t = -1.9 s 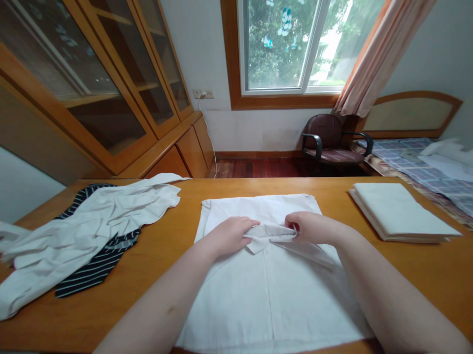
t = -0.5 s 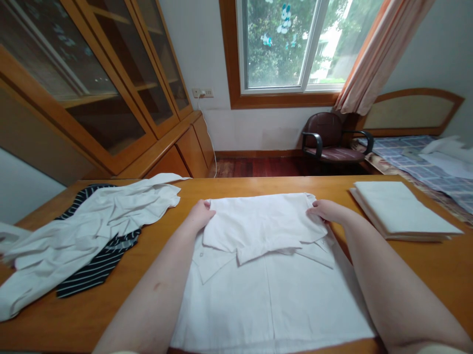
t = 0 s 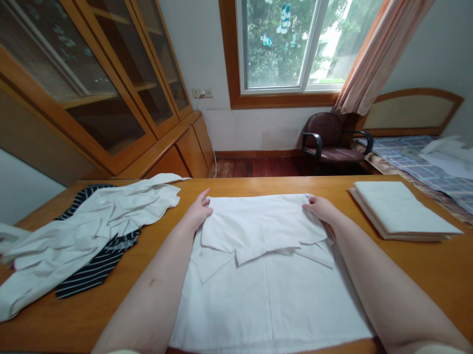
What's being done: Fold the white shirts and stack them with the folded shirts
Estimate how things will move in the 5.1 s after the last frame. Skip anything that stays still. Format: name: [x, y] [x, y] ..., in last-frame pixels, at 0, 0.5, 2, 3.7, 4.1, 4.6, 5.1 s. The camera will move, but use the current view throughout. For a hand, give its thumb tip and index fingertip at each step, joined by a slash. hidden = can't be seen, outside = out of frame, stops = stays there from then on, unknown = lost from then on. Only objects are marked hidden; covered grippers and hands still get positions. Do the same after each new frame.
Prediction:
left hand: [213, 213]/[208, 191] [213, 205]/[207, 193] [210, 199]/[207, 197] [212, 216]/[205, 208] [239, 262]/[252, 240] [246, 245]/[249, 225] [241, 252]/[252, 254]
right hand: [305, 206]/[306, 208] [304, 202]/[305, 189] [306, 194]/[311, 193] unknown

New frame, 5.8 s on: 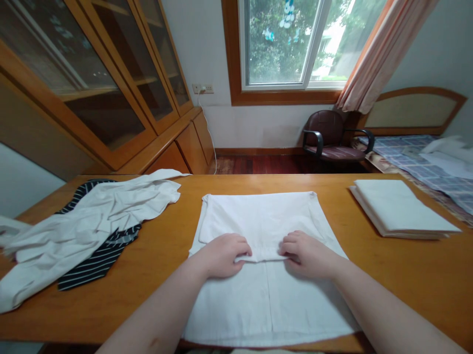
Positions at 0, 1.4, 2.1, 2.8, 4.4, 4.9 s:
white collared shirt: [266, 259] [265, 250] [263, 241] [263, 232] [264, 222] [264, 226]
left hand: [242, 264]/[252, 260] [241, 229]/[237, 208] [220, 192]/[215, 182] [215, 183]/[215, 182] [205, 221]/[214, 220] [209, 240]/[215, 240]
right hand: [292, 261]/[284, 261] [285, 229]/[286, 209] [298, 191]/[300, 186] [310, 183]/[308, 182] [322, 227]/[310, 222] unknown

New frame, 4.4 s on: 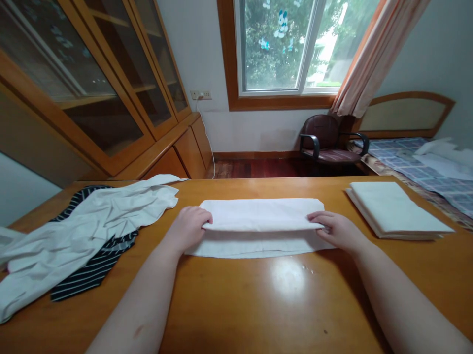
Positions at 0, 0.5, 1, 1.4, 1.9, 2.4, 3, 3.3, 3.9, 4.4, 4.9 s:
white collared shirt: [262, 225] [262, 229] [261, 232] [259, 240] [264, 224] [265, 219] [266, 222] [266, 222] [266, 223] stops
left hand: [202, 226]/[212, 225] [207, 245]/[213, 245] [206, 245]/[210, 249] [205, 268]/[213, 264] [217, 242]/[222, 235] [255, 261]/[262, 256] [270, 279]/[274, 250] [269, 278]/[274, 258] [250, 250]/[256, 249] [249, 253]/[249, 254] [206, 210]/[203, 214]

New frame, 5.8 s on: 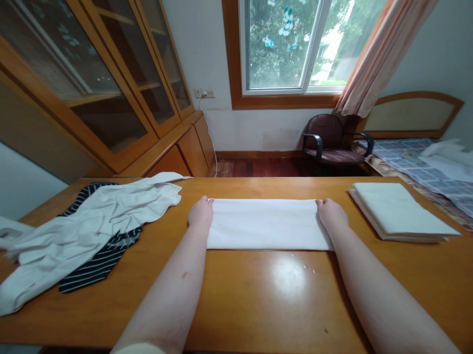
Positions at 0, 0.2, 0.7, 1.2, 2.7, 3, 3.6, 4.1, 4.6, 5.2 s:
white collared shirt: [267, 224] [265, 224] [266, 223] [266, 223] [265, 224] [265, 224] [264, 223] [267, 224] [289, 223] [292, 222]
left hand: [211, 199]/[209, 204] [208, 198]/[204, 201] [266, 225]/[263, 205] [245, 211]/[238, 198] [216, 228]/[216, 213] [215, 228]/[215, 213] [205, 227]/[198, 218] [207, 226]/[204, 230] [266, 218]/[264, 219] [276, 249]/[278, 230]
right hand: [318, 200]/[321, 207] [320, 199]/[326, 204] [263, 224]/[265, 205] [282, 212]/[289, 198] [298, 233]/[301, 214] [312, 231]/[318, 213] [291, 233]/[294, 219] [256, 264]/[254, 236] [285, 223]/[268, 217] [283, 223]/[281, 218]

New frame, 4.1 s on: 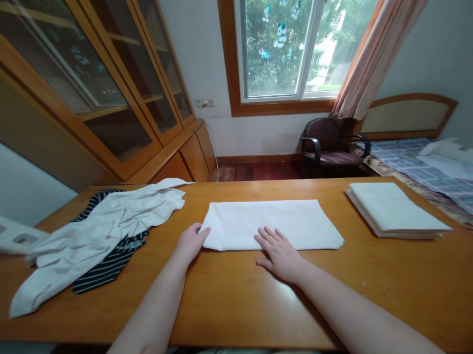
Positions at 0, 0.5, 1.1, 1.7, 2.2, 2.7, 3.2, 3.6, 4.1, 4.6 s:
white collared shirt: [267, 224] [287, 222] [291, 222] [291, 221] [291, 222] [287, 224] stops
left hand: [210, 228]/[208, 231] [265, 217]/[264, 219] [276, 247]/[278, 230] [256, 249]/[256, 247] [262, 253]/[265, 242] unknown
right hand: [257, 262]/[255, 236] [283, 222]/[268, 217] [282, 222]/[281, 218] [283, 228]/[282, 227] [286, 235]/[287, 233] [269, 194]/[274, 194] [248, 208]/[252, 205] [245, 206]/[248, 204] [266, 186]/[269, 191] [275, 228]/[284, 210]

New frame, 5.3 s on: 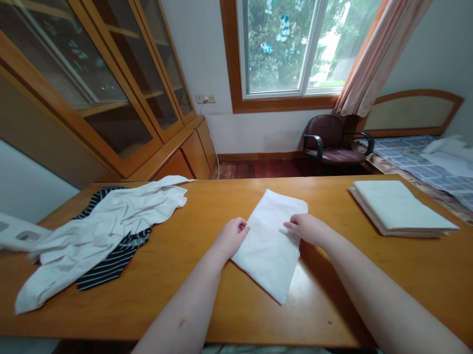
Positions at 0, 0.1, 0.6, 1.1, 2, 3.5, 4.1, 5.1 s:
white collared shirt: [273, 240] [272, 241] [270, 236] [270, 236] [269, 231] stops
left hand: [247, 228]/[247, 229] [246, 227]/[247, 227] [254, 230]/[256, 230] [252, 227]/[251, 228] [249, 222]/[248, 220] [245, 222]/[245, 222] [246, 221]/[246, 218] [262, 237]/[263, 223]
right hand: [284, 224]/[291, 231] [286, 236]/[295, 240] [286, 230]/[287, 230] [289, 233]/[297, 239] [290, 228]/[286, 221] [280, 229]/[279, 221] [286, 225]/[284, 225] [280, 238]/[273, 232]

